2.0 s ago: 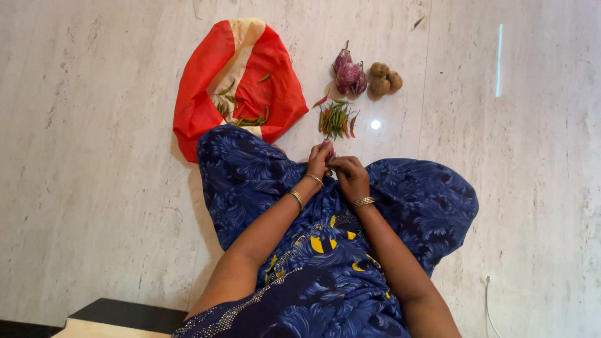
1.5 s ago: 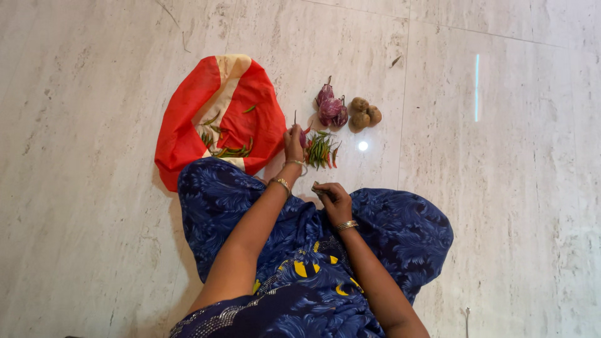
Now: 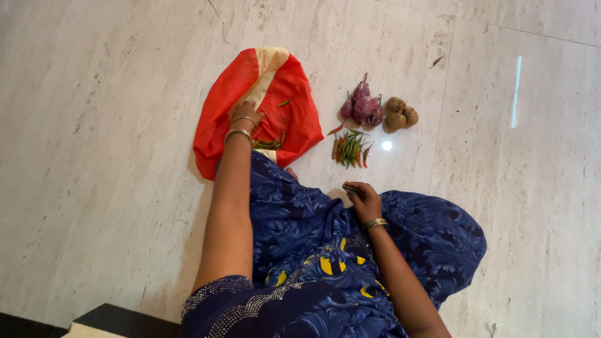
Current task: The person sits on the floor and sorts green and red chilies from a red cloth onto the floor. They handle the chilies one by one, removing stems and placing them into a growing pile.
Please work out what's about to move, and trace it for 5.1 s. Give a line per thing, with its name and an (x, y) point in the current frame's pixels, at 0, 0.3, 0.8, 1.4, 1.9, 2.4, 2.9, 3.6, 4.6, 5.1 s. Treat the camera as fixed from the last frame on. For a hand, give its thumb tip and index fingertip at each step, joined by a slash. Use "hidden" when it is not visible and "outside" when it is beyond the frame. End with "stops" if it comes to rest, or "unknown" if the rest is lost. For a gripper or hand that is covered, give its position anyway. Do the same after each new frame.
orange-green chili: hidden hidden hidden hidden (300, 121) (340, 173) (344, 176) hidden (346, 170) (345, 171)
left hand: (260, 112)/(250, 104) (259, 125)/(249, 111) (259, 119)/(256, 115) (289, 118)/(291, 111) (295, 118)/(295, 111) (342, 176)/(345, 166) (347, 172)/(346, 171) (345, 194)/(347, 183) (346, 176)/(350, 164) (344, 176)/(348, 163)
right hand: (350, 193)/(348, 184) (350, 193)/(348, 185) (348, 193)/(347, 185) (349, 190)/(348, 183) (351, 184)/(350, 178) (346, 185)/(344, 180) (349, 183)/(349, 176) (362, 176)/(359, 171) (350, 183)/(350, 175) (347, 184)/(347, 177)

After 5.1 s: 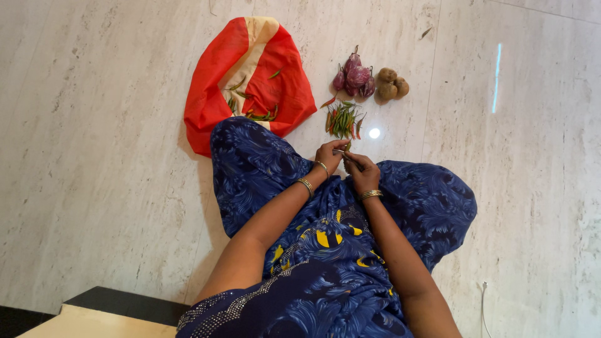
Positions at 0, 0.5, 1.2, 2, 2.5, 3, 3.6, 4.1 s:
small dark green scrap: (349, 158) (351, 159) (352, 157) (341, 160) (343, 163) (345, 161) (365, 147) (358, 151)
orange-green chili: (346, 147) (347, 149) (346, 146) (344, 103) hidden hidden hidden hidden
left hand: (344, 153)/(348, 140) (341, 155)/(350, 144) (343, 147)/(346, 142) (341, 105)/(343, 103) (272, 104)/(270, 97) (291, 86)/(289, 82) (355, 146)/(356, 141) (350, 144)/(352, 135)
right hand: (348, 161)/(348, 153) (348, 161)/(349, 153) (350, 158)/(350, 151) (343, 163)/(340, 156) (340, 166)/(337, 158) (342, 164)/(340, 156) (363, 148)/(363, 138) (356, 152)/(356, 143)

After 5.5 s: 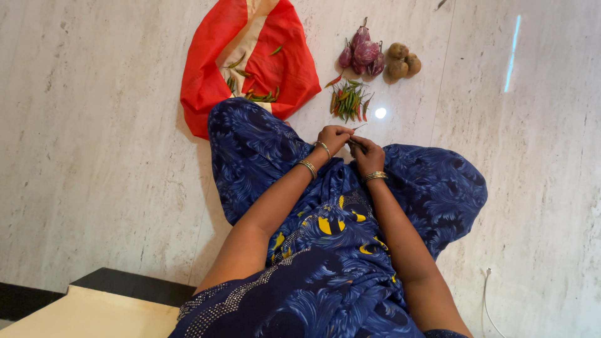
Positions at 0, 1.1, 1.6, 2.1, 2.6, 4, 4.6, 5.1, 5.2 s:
small dark green scrap: (356, 143) (345, 150) (345, 150) (347, 143) (360, 137) (354, 142) (347, 146) (344, 150) (342, 150)
short red chili: (352, 131) (346, 100) (346, 100) (346, 100) (346, 100) (346, 100) (346, 100) (346, 100) hidden
reddish-orange chili: hidden hidden hidden (303, 81) (350, 132) (348, 129) (347, 103) hidden hidden
left hand: (347, 135)/(351, 132) (273, 82)/(270, 78) (278, 81)/(276, 80) (309, 83)/(307, 71) (352, 135)/(355, 127) (346, 129)/(346, 126) (343, 108)/(351, 101) (272, 58)/(270, 49) (257, 62)/(256, 55)
right hand: (353, 143)/(352, 136) (344, 152)/(342, 145) (344, 153)/(341, 145) (348, 148)/(346, 138) (358, 138)/(359, 128) (351, 143)/(351, 134) (348, 148)/(345, 140) (343, 152)/(341, 145) (343, 153)/(340, 146)

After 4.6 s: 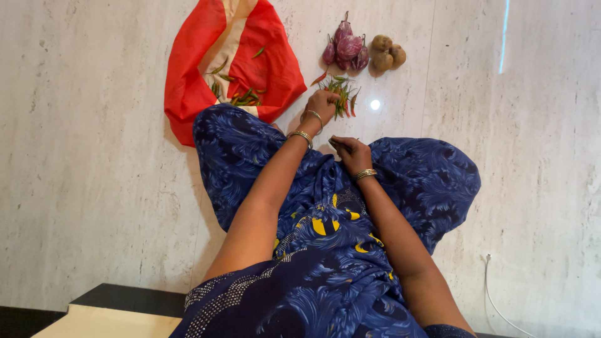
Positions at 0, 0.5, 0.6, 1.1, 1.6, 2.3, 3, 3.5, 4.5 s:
small dark green scrap: (337, 144) (335, 148) (333, 149) (325, 151) (350, 133) (340, 140) stops
left hand: (331, 104)/(338, 97) (254, 59)/(251, 50) (239, 64)/(237, 58) (253, 85)/(250, 82) (334, 126)/(337, 112) (334, 131)/(339, 115) (333, 134)/(339, 118) (334, 135)/(338, 118) (335, 130)/(337, 124)
right hand: (338, 146)/(335, 138) (334, 151)/(331, 143) (333, 152)/(330, 145) (331, 157)/(323, 147) (348, 134)/(348, 123) (339, 142)/(337, 133) stops

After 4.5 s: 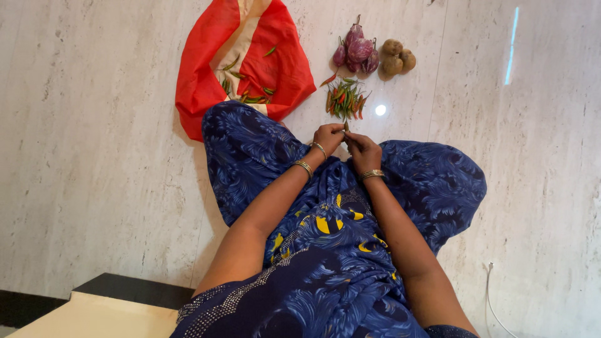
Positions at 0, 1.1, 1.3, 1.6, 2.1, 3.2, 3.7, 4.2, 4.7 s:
small dark green scrap: (350, 139) (344, 148) (343, 147) (342, 150) (344, 150) (357, 133) stops
dark green chili: (346, 127) (343, 97) hidden hidden hidden hidden hidden hidden hidden
left hand: (343, 133)/(345, 126) (348, 109)/(343, 100) (340, 87)/(336, 81) (278, 59)/(274, 52) (277, 90)/(275, 86) (349, 130)/(350, 129) (348, 134)/(349, 125) (349, 133)/(353, 124) (349, 133)/(354, 125)
right hand: (349, 141)/(348, 133) (346, 150)/(341, 145) (345, 149)/(340, 144) (342, 153)/(338, 147) (343, 154)/(340, 147) (356, 135)/(356, 126) stops

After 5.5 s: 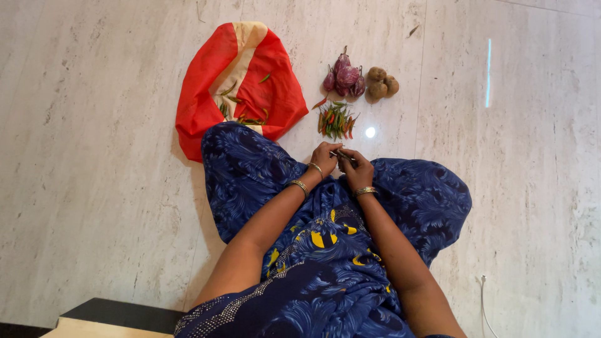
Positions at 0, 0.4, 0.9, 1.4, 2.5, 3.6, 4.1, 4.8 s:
small dark green scrap: (345, 156) (345, 159) (338, 161) (334, 166) (333, 167) (346, 150) (347, 151) (343, 154)
thin green chili: (337, 150) (338, 152) (334, 148) (333, 111) hidden hidden hidden hidden
small green chili: hidden hidden hidden hidden hidden (307, 112) (339, 150) (336, 147)
left hand: (335, 155)/(341, 144) (336, 150)/(339, 147) (335, 150)/(336, 147) (334, 114)/(329, 111) (271, 114)/(270, 107) (307, 114)/(307, 112) (341, 152)/(338, 150) (334, 148)/(335, 141)
right hand: (343, 157)/(342, 149) (342, 158)/(342, 152) (339, 164)/(336, 156) (334, 167)/(332, 163) (333, 170)/(329, 165) (344, 152)/(344, 143) (346, 153)/(346, 145) (340, 155)/(341, 148)

